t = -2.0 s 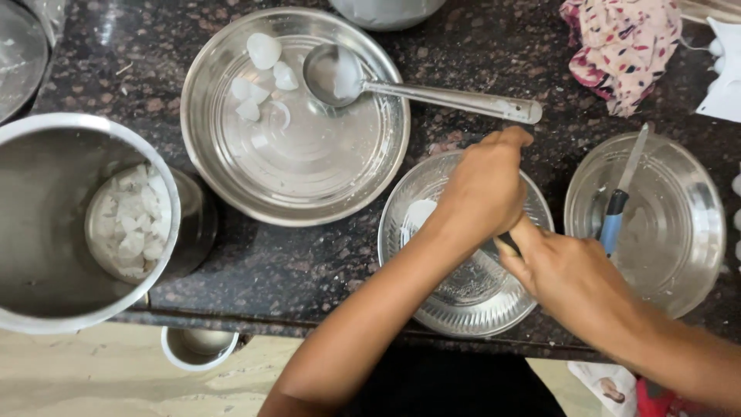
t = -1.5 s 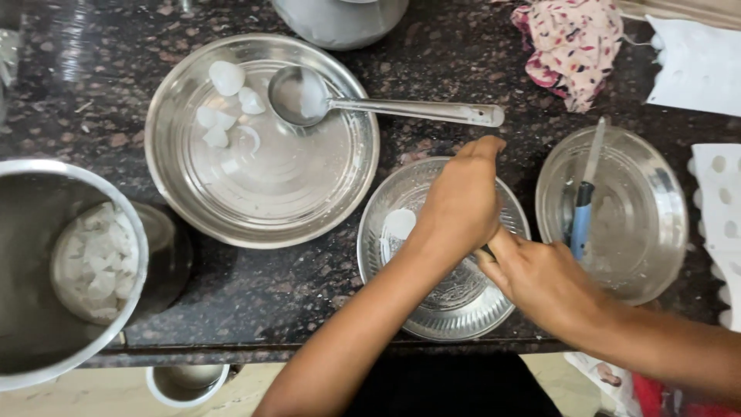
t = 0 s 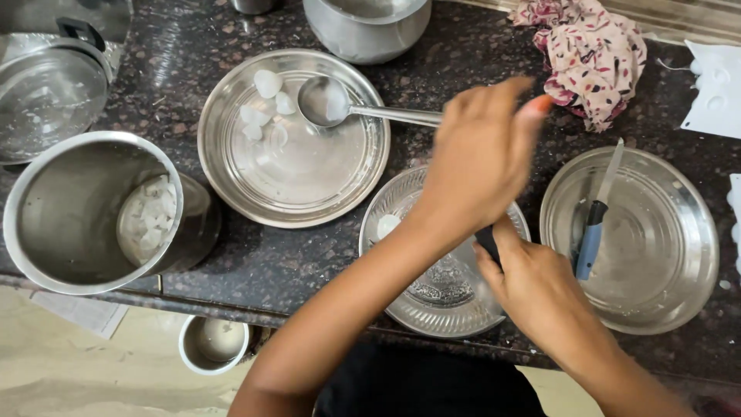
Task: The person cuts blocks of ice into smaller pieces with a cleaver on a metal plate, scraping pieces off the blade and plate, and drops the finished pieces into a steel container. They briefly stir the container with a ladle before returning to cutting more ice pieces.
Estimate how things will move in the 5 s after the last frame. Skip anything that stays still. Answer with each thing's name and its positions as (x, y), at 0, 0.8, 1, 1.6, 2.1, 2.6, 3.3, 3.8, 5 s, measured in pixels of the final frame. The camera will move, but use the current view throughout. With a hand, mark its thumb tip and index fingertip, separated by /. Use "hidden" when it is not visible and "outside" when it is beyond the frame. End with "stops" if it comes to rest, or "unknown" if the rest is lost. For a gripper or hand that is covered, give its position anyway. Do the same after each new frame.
black-handled steel cleaver (scraper blade): (480, 249) (476, 245) (472, 243) (524, 231) (482, 249) (453, 238) (448, 247) (438, 231) (433, 224)
rounded white ice piece: (388, 226) (388, 226) (388, 226) (394, 226) (399, 227) (417, 244) stops
left hand: (533, 108)/(520, 82) (489, 166)/(492, 116) (482, 169)/(487, 110) (398, 238)/(402, 207) (384, 241)/(392, 211) (382, 215)/(384, 184) (480, 144)/(459, 115) (439, 168)/(448, 119) (427, 163)/(439, 124)
right hand: (478, 253)/(495, 217) (476, 245)/(482, 188) (477, 250)/(484, 204) (535, 226)/(559, 227) (494, 244)/(521, 242) (461, 243)/(483, 227) (448, 248)/(461, 215) (447, 244)/(449, 206) (444, 237)/(447, 211)

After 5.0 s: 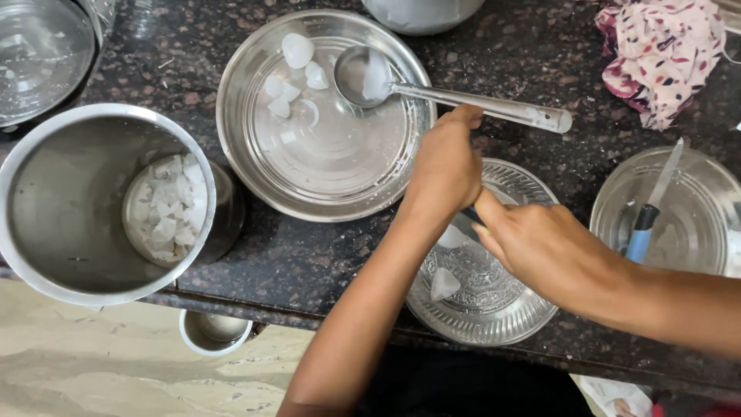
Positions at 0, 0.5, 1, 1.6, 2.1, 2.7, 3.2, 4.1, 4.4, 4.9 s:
black-handled steel cleaver (scraper blade): (465, 220) (472, 227) (451, 208) (528, 219) (486, 253) (486, 236) (474, 226) (463, 221) (468, 233) (516, 249)
left hand: (459, 152)/(474, 109) (468, 159)/(486, 115) (447, 137)/(462, 125) (426, 221)/(432, 195) (411, 228)/(420, 204) (503, 155)/(490, 116) (482, 144)/(474, 113) (460, 151)/(473, 126) (460, 152)/(470, 129) (445, 249)/(436, 233)
right hand: (480, 236)/(485, 208) (481, 240)/(486, 202) (475, 236)/(485, 214) (530, 213)/(551, 198) (495, 253)/(518, 230) (493, 248)/(505, 218) (491, 250)/(502, 223) (475, 241)/(479, 214) (470, 242)/(481, 217) (522, 243)/(539, 226)

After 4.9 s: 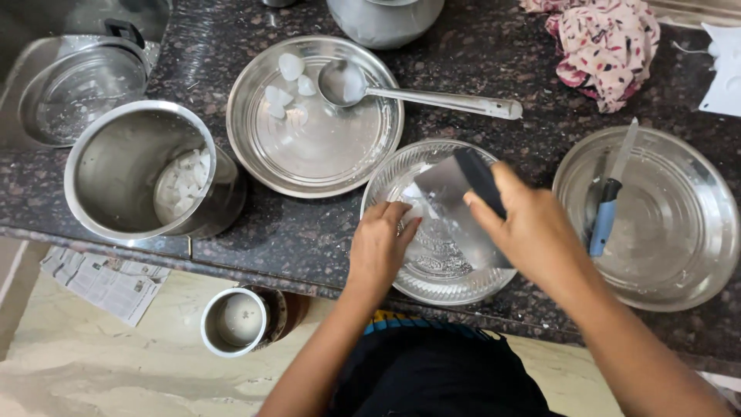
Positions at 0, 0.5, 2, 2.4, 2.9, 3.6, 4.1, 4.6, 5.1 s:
black-handled steel cleaver (scraper blade): (465, 206) (446, 219) (435, 211) (436, 200) (450, 207) (432, 198) (427, 189) (431, 194) (439, 193)
left hand: (416, 220)/(409, 208) (437, 105)/(437, 94) (395, 222)/(399, 221) (374, 202)/(383, 182) (454, 112)/(448, 114) (431, 143)/(426, 114) (420, 123)/(430, 121) (428, 127)/(434, 124) (389, 149)/(384, 132)
right hand: (468, 199)/(486, 186) (444, 217)/(457, 191) (439, 211)/(454, 187) (444, 205)/(458, 181) (446, 215)/(455, 192) (435, 209)/(426, 172) (432, 201)/(430, 170) (428, 206)/(433, 181) (448, 200)/(458, 180)

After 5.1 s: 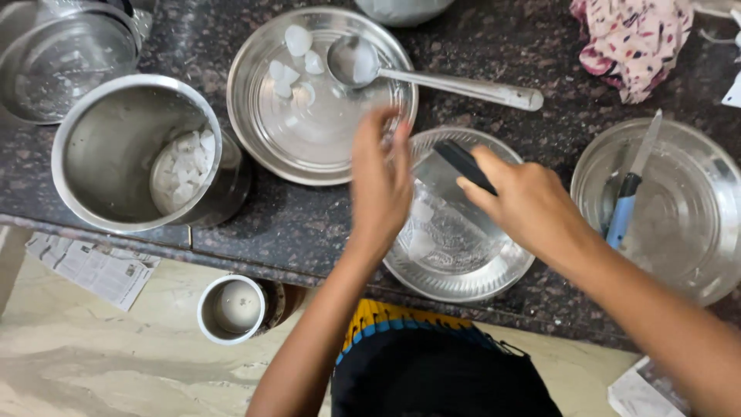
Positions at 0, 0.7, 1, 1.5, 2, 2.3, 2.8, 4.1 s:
black-handled steel cleaver (scraper blade): (454, 180) (489, 219) (472, 221) (449, 214) (449, 211) (449, 211) (465, 205) (452, 223)
triangular white ice piece: (419, 243) (438, 230) (430, 231) (430, 231) (430, 231) (430, 231) (423, 241) hidden
left hand: (404, 131)/(399, 112) (419, 247)/(429, 225) (398, 229)/(407, 207) (423, 146)/(442, 105) (419, 149)/(435, 111) (421, 153)/(437, 112) (417, 253)/(412, 233) (419, 178)/(431, 136)
right hand: (464, 188)/(475, 166) (492, 217)/(508, 200) (480, 230)/(497, 205) (448, 227)/(466, 209) (453, 220)/(462, 192) (452, 224)/(461, 193) (471, 205)/(489, 186) (451, 231)/(454, 199)

